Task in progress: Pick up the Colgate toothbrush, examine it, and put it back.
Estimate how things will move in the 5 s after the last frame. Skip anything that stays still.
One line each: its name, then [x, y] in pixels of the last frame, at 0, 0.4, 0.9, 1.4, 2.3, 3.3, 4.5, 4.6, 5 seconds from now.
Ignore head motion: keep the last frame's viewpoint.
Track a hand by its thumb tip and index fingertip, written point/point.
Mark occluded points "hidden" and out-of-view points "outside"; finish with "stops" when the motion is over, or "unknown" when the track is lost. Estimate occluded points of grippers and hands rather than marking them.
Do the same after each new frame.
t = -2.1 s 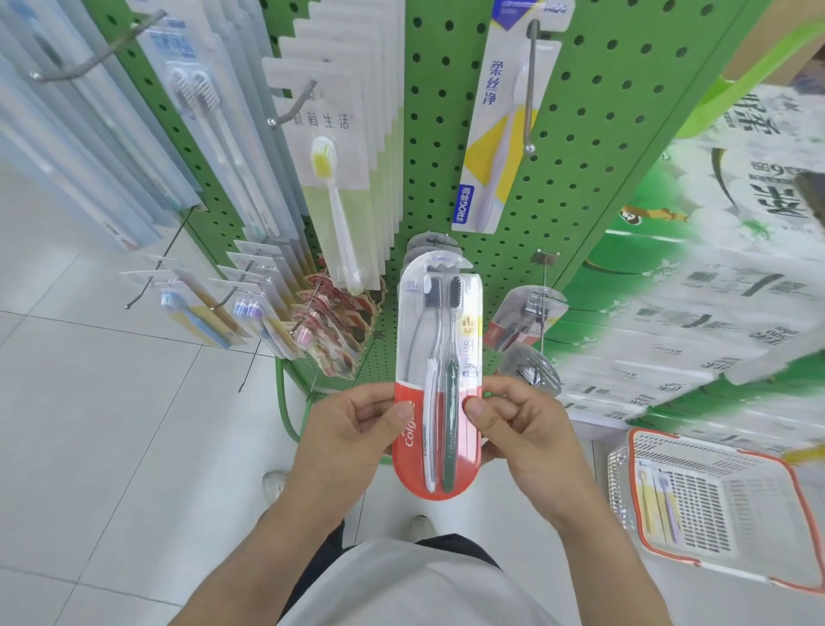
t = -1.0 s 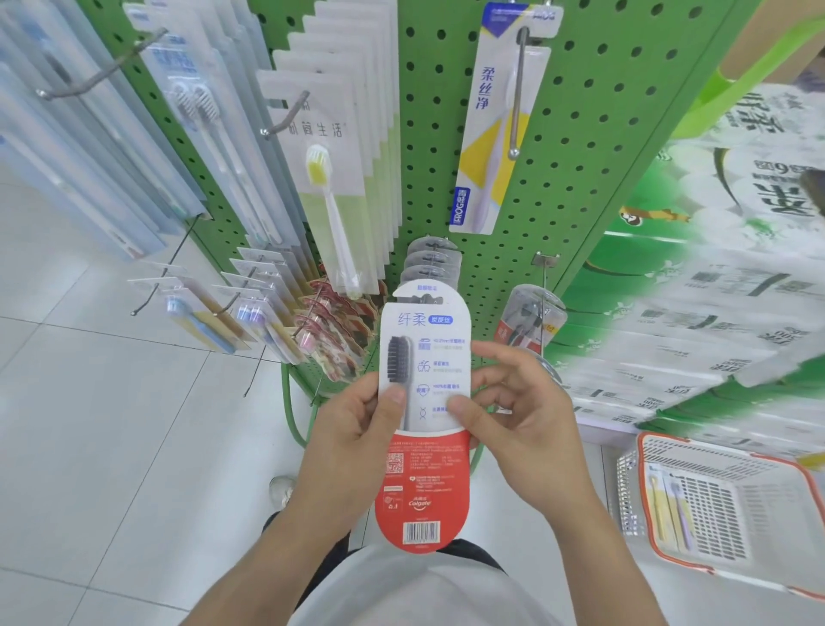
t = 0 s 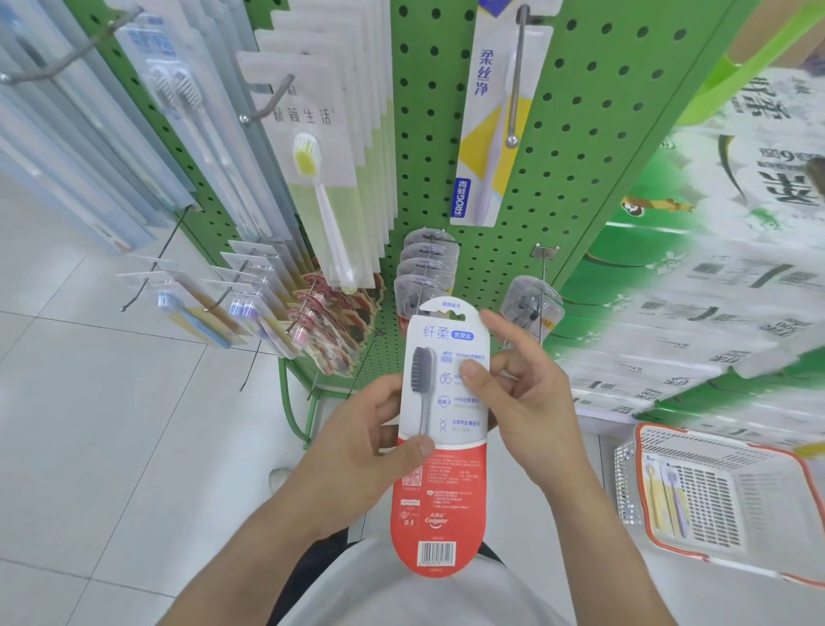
Colgate pack with white and green toothbrushes: [442, 434] [452, 433] [453, 421] [449, 387] [516, 440] [527, 371] [529, 369] [534, 365] hidden
Colgate pack with blue and pink toothbrushes: [531, 308] [531, 308] [531, 308] [531, 308] [531, 308] [537, 310] [631, 381] [635, 381] [586, 409]
left hand: [435, 439]/[436, 387] [441, 437]/[449, 388] [435, 415]/[430, 343] [468, 404]/[466, 342] [520, 382]/[532, 381] [515, 359]/[514, 362] [523, 343]/[512, 342] [525, 341]/[510, 336] [544, 353]/[548, 336]
right hand: [468, 365]/[482, 316] [453, 355]/[487, 305] [494, 349]/[493, 322] [459, 385]/[455, 360] [545, 403]/[558, 375] [543, 323]/[545, 320] [652, 362]/[649, 351] [660, 362]/[656, 353] [610, 372]/[604, 367]

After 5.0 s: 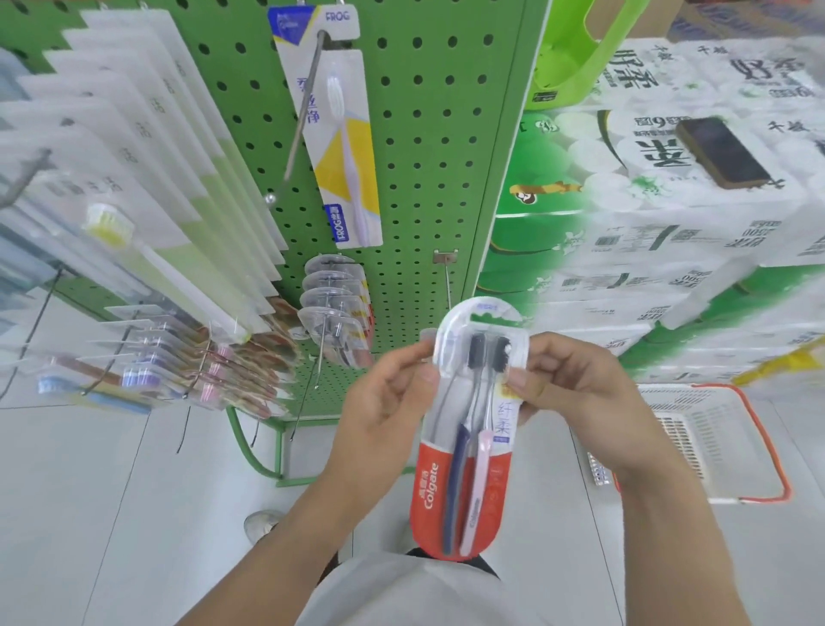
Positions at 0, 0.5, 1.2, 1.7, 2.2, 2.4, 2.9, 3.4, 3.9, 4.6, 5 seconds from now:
Colgate pack with blue and pink toothbrushes: [469, 430] [409, 466] [406, 458] [424, 433] [427, 484] [432, 482] [441, 471] [472, 431] [540, 422] [456, 323] [461, 324]
left hand: [435, 372]/[443, 351] [390, 421]/[409, 408] [399, 447]/[412, 424] [433, 474]/[429, 422] [397, 484]/[411, 434] [404, 485]/[419, 433] [411, 467]/[418, 427] [512, 456]/[480, 362] [475, 408]/[472, 378] [459, 385]/[445, 344] [463, 382]/[450, 346]
right hand: [505, 376]/[503, 370] [439, 407]/[450, 411] [445, 391]/[457, 388] [448, 378]/[432, 375] [511, 356]/[452, 366] [515, 356]/[458, 366] [533, 352]/[466, 351] [512, 415]/[490, 370] [542, 398]/[572, 357] [463, 335]/[460, 309] [459, 342]/[467, 313]

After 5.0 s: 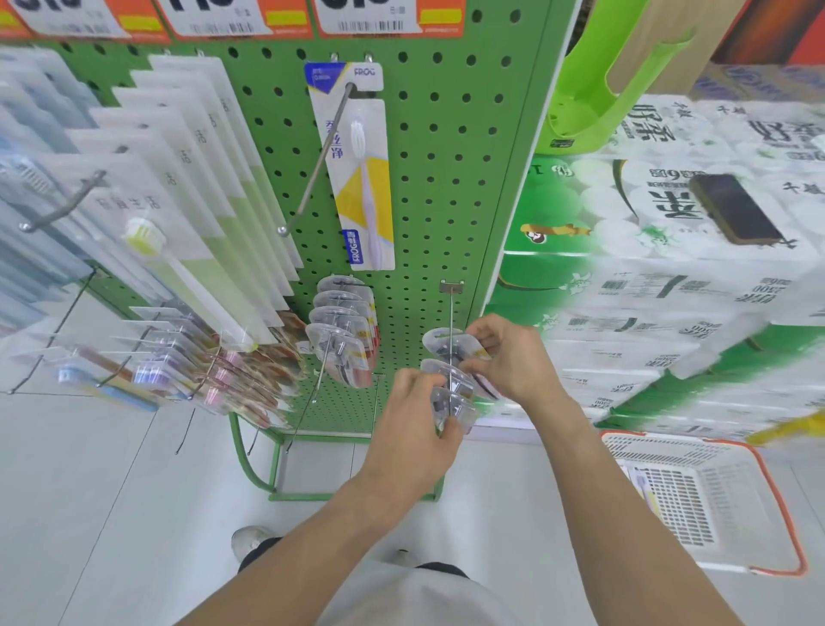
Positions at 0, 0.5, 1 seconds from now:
Colgate pack with blue and pink toothbrushes: [460, 354] [456, 346] [443, 347]

